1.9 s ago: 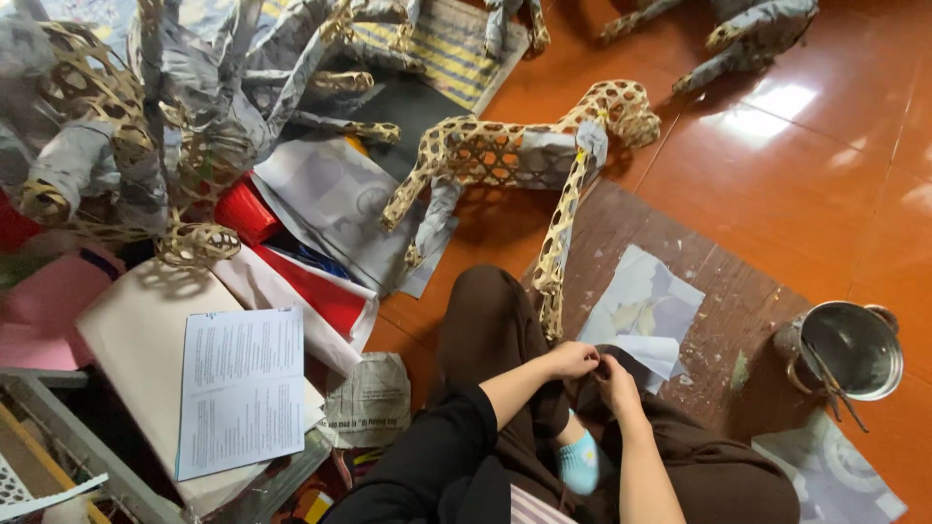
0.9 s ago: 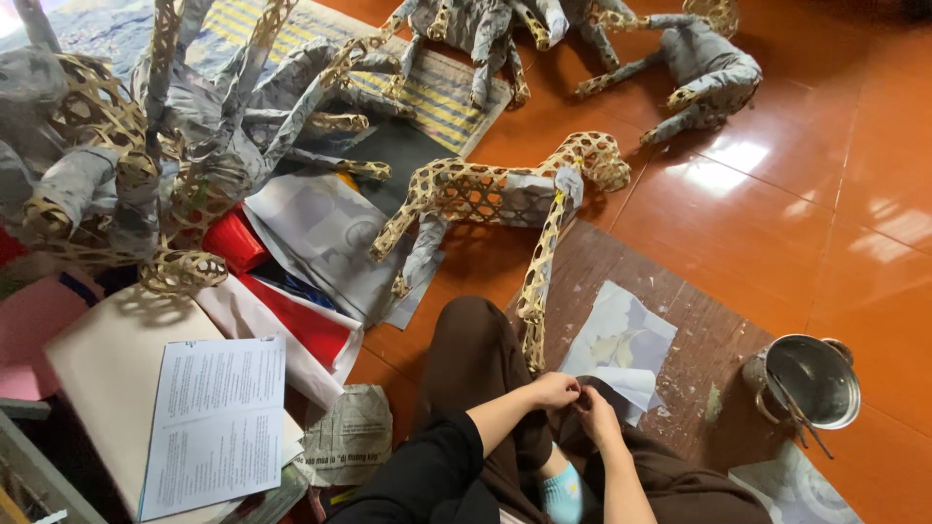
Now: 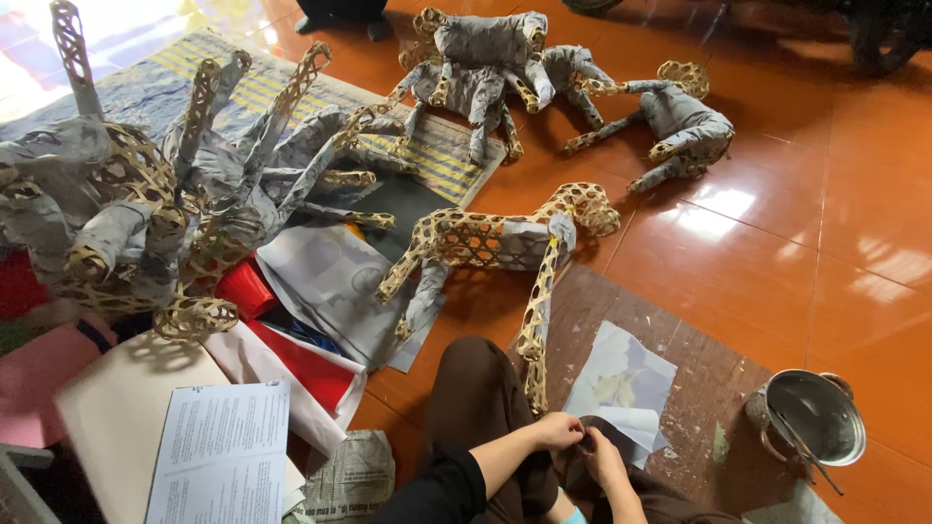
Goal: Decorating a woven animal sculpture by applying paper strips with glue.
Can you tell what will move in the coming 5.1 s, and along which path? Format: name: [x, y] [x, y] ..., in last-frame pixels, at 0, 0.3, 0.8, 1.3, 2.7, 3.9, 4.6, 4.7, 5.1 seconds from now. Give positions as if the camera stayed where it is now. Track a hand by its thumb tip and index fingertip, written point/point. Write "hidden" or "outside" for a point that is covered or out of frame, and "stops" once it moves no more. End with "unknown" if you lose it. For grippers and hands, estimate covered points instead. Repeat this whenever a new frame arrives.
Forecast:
grey patterned paper sheet: [623, 428] [625, 428] [630, 431] [634, 436] [630, 420] [628, 417] [620, 405] stops
right hand: [576, 443]/[581, 431] [578, 445]/[582, 432] [586, 456]/[583, 437] [590, 455]/[592, 439] [593, 437]/[594, 418] [590, 435]/[596, 418] stops

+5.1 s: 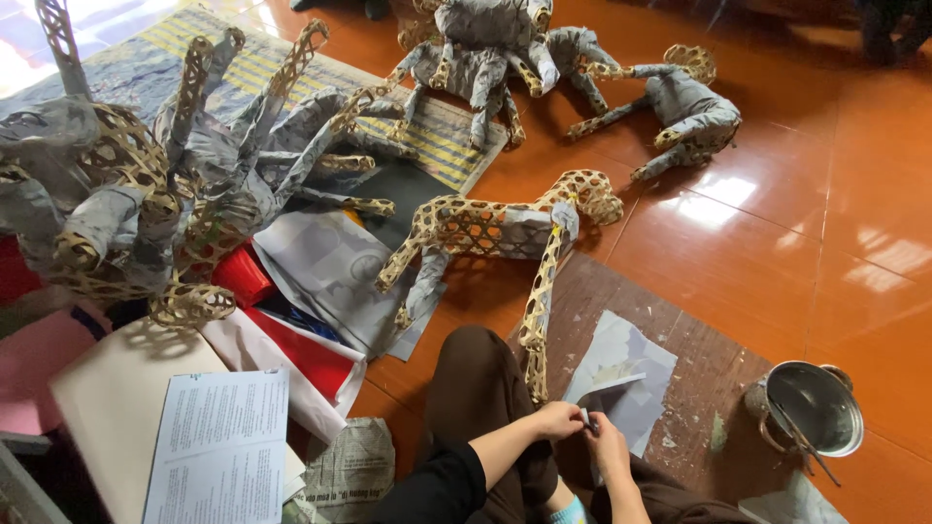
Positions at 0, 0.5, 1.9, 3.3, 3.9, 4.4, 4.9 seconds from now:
grey patterned paper sheet: [610, 393] [620, 401] [618, 386] [620, 384] [614, 386] [848, 403] [615, 392]
left hand: [587, 424]/[587, 422] [588, 423]/[589, 420] [590, 422]/[590, 419] [582, 415]/[585, 412] [591, 416]/[581, 417] [585, 415]/[582, 416] [595, 385]/[601, 400]
right hand: [583, 426]/[589, 413] [583, 430]/[589, 415] [593, 423]/[597, 408] [590, 404]/[595, 396] [597, 400]/[599, 394] [739, 375]/[731, 353] [591, 437]/[583, 421]

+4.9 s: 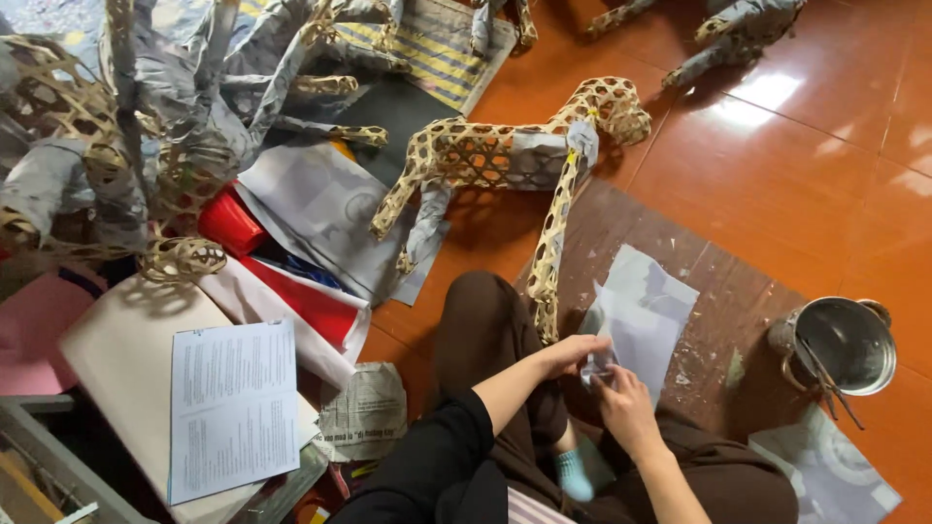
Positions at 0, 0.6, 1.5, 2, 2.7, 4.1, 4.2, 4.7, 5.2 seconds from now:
grey patterned paper sheet: [629, 342] [628, 360] [625, 358] [631, 348] [653, 333] stops
glue applicator tongs: [827, 384] [827, 384] [810, 357] [815, 361] [834, 385] [633, 388] [626, 386] [629, 405] [630, 398]
left hand: [608, 334]/[614, 348] [600, 358]/[603, 353] [600, 364]/[600, 353] [604, 359]/[605, 344] [619, 337]/[621, 312] [602, 330]/[611, 332] [601, 330]/[609, 333] [598, 322]/[606, 326] [606, 350]/[607, 336]
right hand: [603, 389]/[595, 373] [813, 402]/[857, 399] [786, 373]/[816, 370] [811, 377]/[823, 371] [811, 435]/[800, 426] [631, 440]/[638, 415] [623, 441]/[630, 415] [631, 458]/[642, 433] [634, 446]/[646, 420]

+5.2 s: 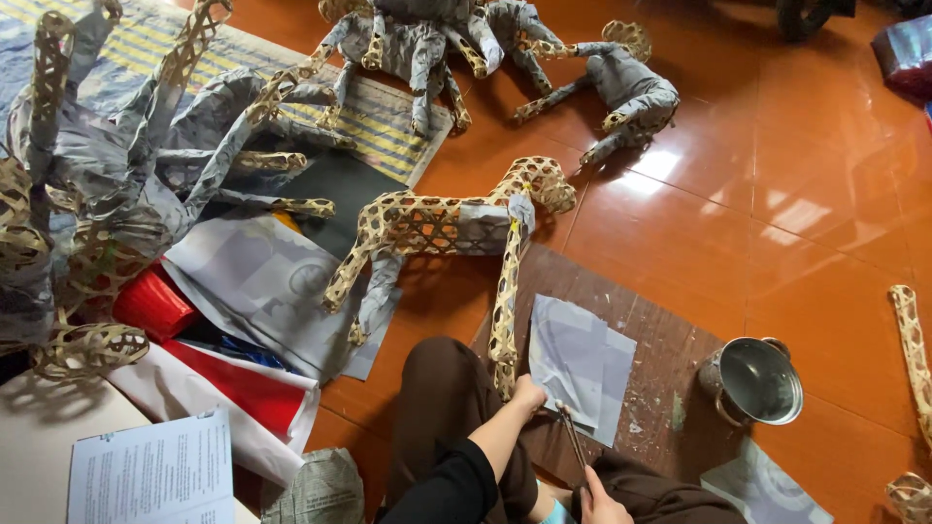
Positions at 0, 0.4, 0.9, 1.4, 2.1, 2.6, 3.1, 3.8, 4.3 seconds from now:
glue applicator tongs: [574, 441] [589, 444] [561, 374] [572, 428] [562, 332] [568, 375] [722, 346] [758, 355] [726, 383]
left hand: [546, 394]/[546, 381] [547, 393]/[545, 377] [538, 397]/[538, 380] [544, 392]/[542, 379] [544, 394]/[539, 382] [546, 391]/[541, 375] [543, 389]/[541, 374] [540, 388]/[536, 373] [533, 380]/[535, 366]
right hand: [580, 488]/[588, 460] [599, 494]/[602, 464] [570, 417]/[572, 391] [583, 476]/[590, 446] [571, 371]/[569, 347] [588, 435]/[587, 397] [711, 385]/[722, 379] [752, 408]/[763, 407] [726, 406]/[736, 396]

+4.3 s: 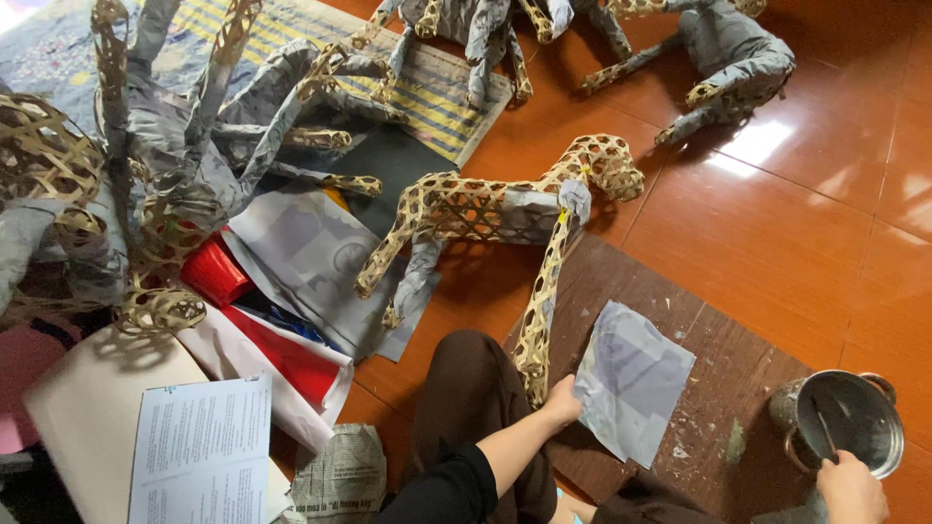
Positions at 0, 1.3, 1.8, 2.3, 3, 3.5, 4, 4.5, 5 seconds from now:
grey patterned paper sheet: [632, 383] [631, 378] [632, 389] [626, 393] [616, 411] [619, 416] [631, 398] stops
glue applicator tongs: [826, 431] [631, 423] [620, 413] [656, 394] [671, 414] [827, 468] [818, 480] stops
left hand: [581, 399]/[585, 384] [579, 382]/[585, 383] [573, 389]/[578, 399] [573, 397]/[580, 402] [562, 412]/[571, 415] [571, 424]/[580, 424] [584, 421]/[589, 407] [594, 425]/[593, 406] [596, 430]/[593, 408]
right hand: [822, 458]/[838, 448] [649, 480]/[646, 463] [629, 480]/[635, 452] [648, 449]/[659, 424] [669, 471]/[678, 445] [803, 484]/[794, 480] outside/[816, 517] [586, 461]/[607, 418] [599, 454]/[591, 435]

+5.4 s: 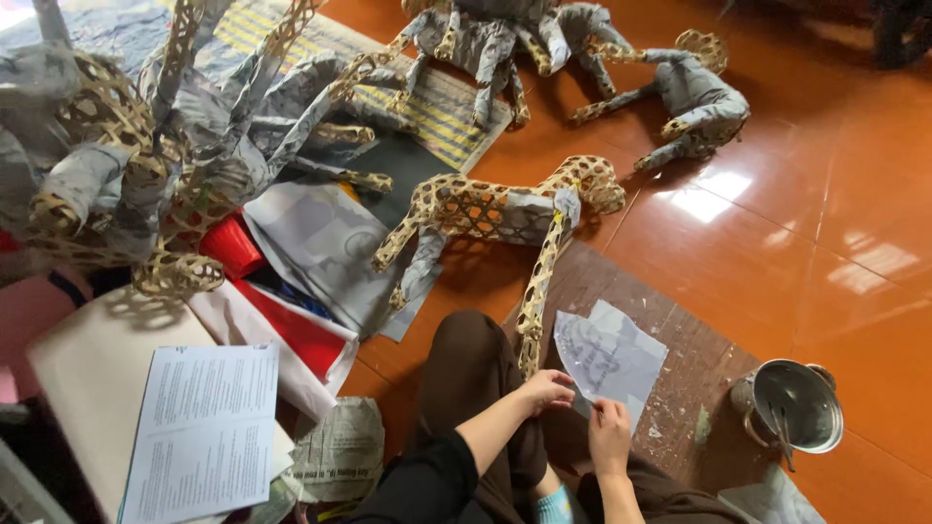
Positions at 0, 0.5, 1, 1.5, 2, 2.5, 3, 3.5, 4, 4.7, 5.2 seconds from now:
woven bamboo animal frame: [497, 213] [491, 215] [497, 229] [521, 235] [517, 239] [521, 239] [521, 240] stops
grey patterned paper sheet: [606, 364] [669, 420] [640, 465] [521, 347] [554, 333] [546, 330] stops
left hand: [579, 395]/[577, 380] [520, 283]/[535, 293] [553, 324]/[544, 309] [514, 275]/[538, 298] [538, 308]/[547, 302] [539, 304]/[547, 298] [540, 306]/[547, 301] [540, 308]/[547, 302] [541, 310]/[547, 304] [540, 301]/[547, 293] [538, 301]/[545, 290]
right hand: [592, 407]/[594, 402] [705, 414]/[710, 411] [693, 448]/[663, 431] [572, 293]/[566, 280] [555, 261]/[567, 258] [556, 261]/[566, 259] [550, 250]/[561, 242] [555, 249]/[558, 243] [535, 245]/[537, 242] [591, 258]/[595, 265] [588, 277]/[590, 276]

